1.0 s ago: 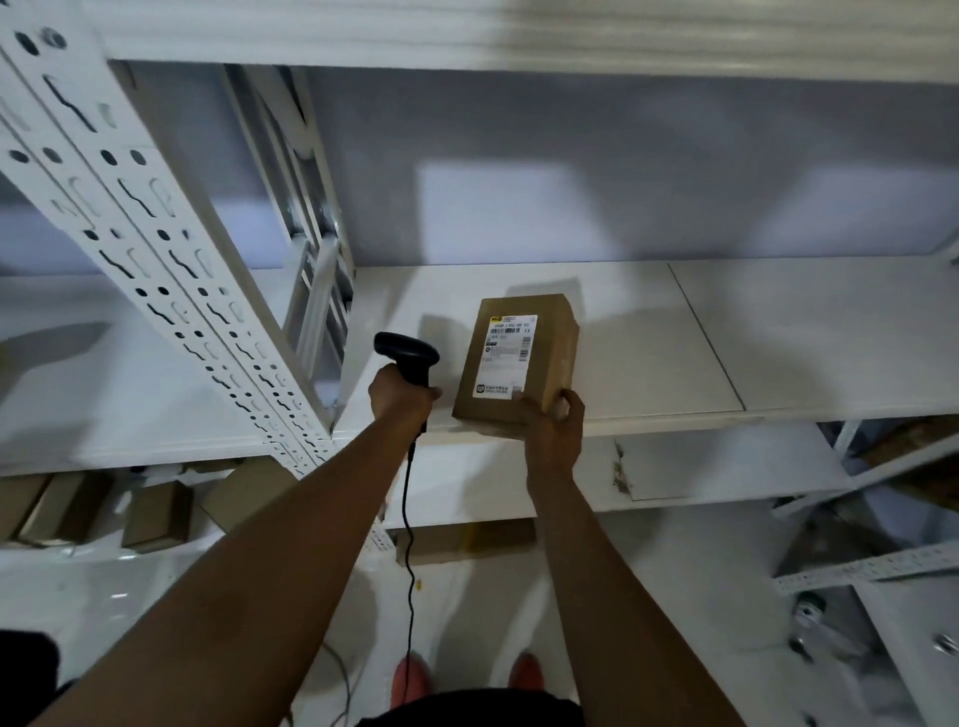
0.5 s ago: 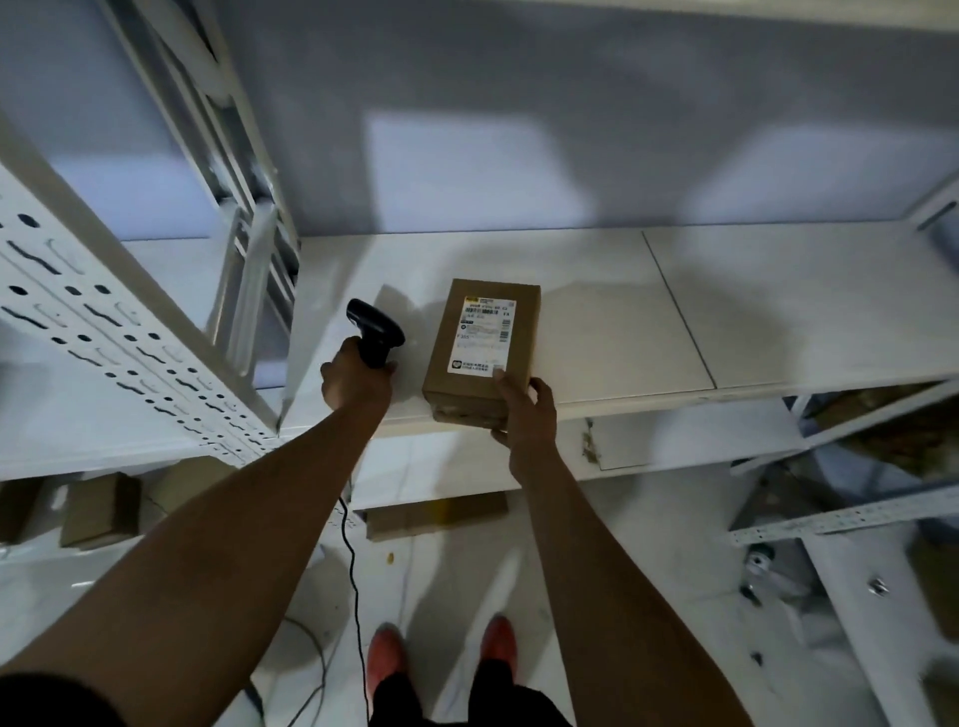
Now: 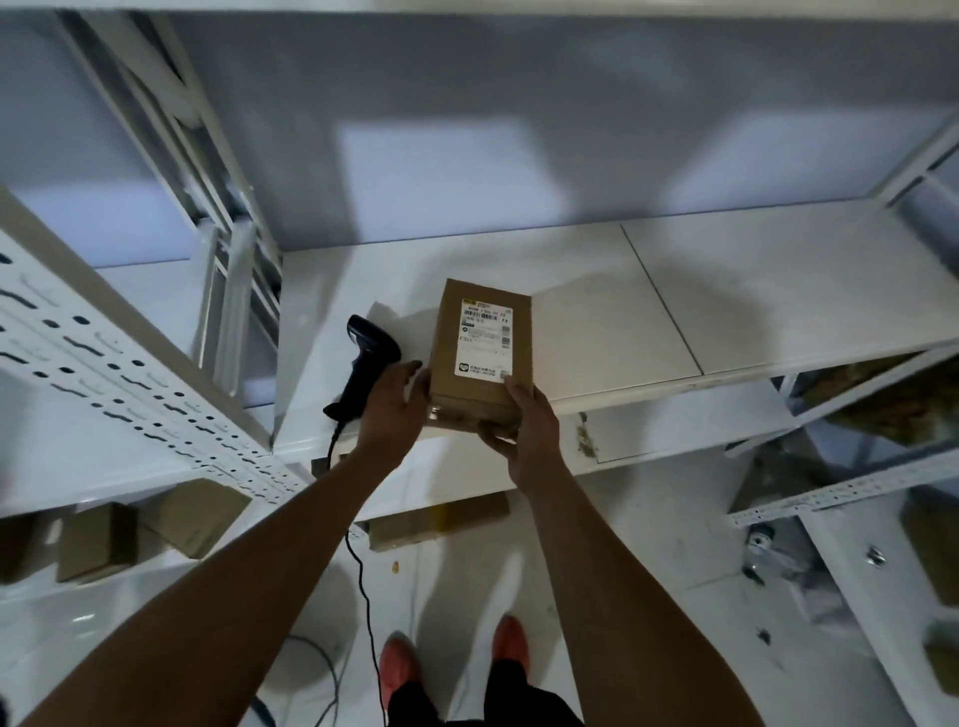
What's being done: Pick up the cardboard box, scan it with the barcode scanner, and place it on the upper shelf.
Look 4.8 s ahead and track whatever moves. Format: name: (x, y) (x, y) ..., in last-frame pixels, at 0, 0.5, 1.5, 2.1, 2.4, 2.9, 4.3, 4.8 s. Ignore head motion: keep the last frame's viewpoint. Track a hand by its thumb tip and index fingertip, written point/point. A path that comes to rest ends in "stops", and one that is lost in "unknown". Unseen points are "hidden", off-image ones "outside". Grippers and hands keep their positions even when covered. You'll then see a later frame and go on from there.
large cardboard box with shipping label: (481, 354) (583, 264) outside outside hidden hidden outside outside
left hand: (424, 369)/(425, 370) (539, 284)/(526, 261) outside outside unknown
right hand: (498, 381)/(506, 380) (614, 330)/(619, 313) outside outside unknown

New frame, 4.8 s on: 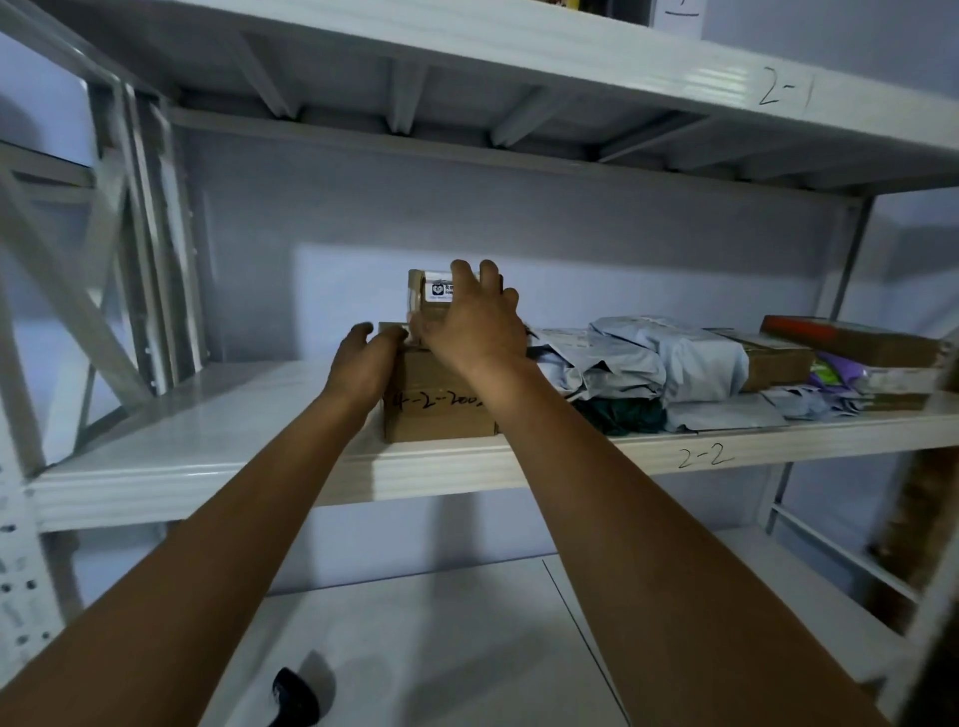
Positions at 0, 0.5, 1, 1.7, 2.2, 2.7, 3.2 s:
large cardboard box with shipping label: (435, 390) (434, 394) (416, 385) stops
left hand: (396, 324)/(383, 331) (392, 326)/(420, 338) (391, 327)/(365, 309) (600, 410)/(538, 373) (655, 416)/(636, 363) (653, 400)/(621, 357) (752, 392)/(721, 341)
right hand: (415, 311)/(452, 266) (410, 319)/(463, 258) (414, 347)/(477, 277) (726, 436)/(722, 387) (754, 417)/(756, 372) (737, 383)/(734, 358) (816, 387)/(810, 358)

